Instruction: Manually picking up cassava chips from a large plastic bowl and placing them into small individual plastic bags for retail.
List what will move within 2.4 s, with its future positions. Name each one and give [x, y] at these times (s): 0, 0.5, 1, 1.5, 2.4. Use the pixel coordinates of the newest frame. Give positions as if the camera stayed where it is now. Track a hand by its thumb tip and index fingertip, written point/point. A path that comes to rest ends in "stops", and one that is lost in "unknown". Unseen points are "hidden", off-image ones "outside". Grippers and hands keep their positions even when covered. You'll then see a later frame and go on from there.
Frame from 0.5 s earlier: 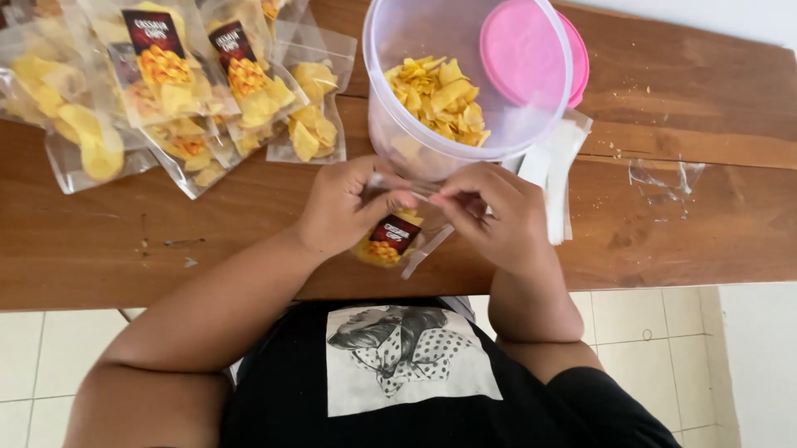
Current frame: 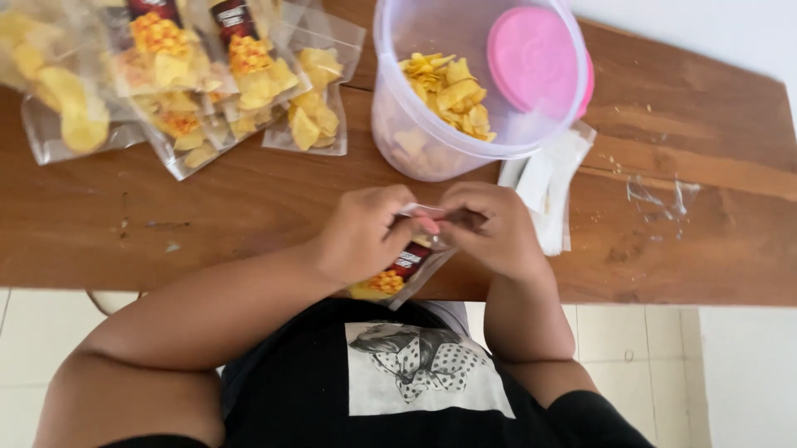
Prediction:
clear bag of cassava chips with dark label: [398, 265] [379, 276] [263, 166] [222, 10] [232, 16]
left hand: [435, 223]/[421, 216] [382, 212]/[377, 230] [262, 160]/[212, 94] [226, 71]/[214, 42] [506, 228]/[490, 175]
right hand: [430, 224]/[434, 220] [415, 224]/[450, 232] [319, 199]/[323, 164] [267, 78]/[273, 47] [560, 173]/[560, 193]

